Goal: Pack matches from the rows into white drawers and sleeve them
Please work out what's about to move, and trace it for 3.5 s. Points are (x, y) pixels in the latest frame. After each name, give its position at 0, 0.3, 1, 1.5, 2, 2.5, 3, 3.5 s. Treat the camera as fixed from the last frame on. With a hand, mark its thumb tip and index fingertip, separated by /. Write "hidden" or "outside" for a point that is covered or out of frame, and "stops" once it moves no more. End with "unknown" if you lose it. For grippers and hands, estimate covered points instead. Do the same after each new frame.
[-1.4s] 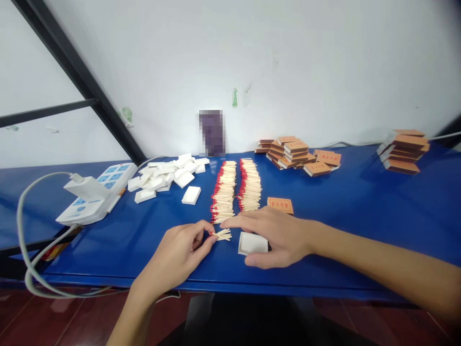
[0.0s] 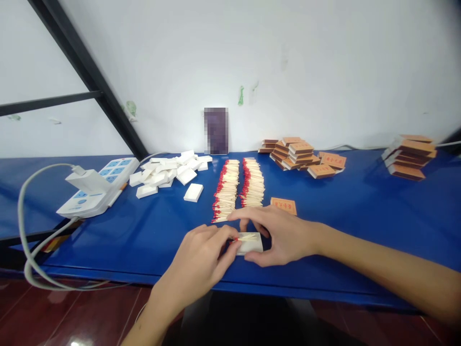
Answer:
small bunch of red-tipped matches: hidden hidden (223, 237) (223, 234) (240, 240) hidden hidden hidden
left hand: (235, 241)/(237, 244) (239, 245)/(241, 243) (220, 238)/(218, 238) (218, 231)/(217, 239) (235, 239)/(237, 243) (220, 234)/(221, 229) (217, 235)/(216, 239) (217, 229)/(215, 236)
right hand: (250, 259)/(227, 222) (250, 259)/(227, 224) (249, 249)/(252, 240) (245, 253)/(246, 248) (245, 252)/(240, 235) (245, 254)/(249, 244) (244, 251)/(253, 244) (247, 251)/(248, 239)

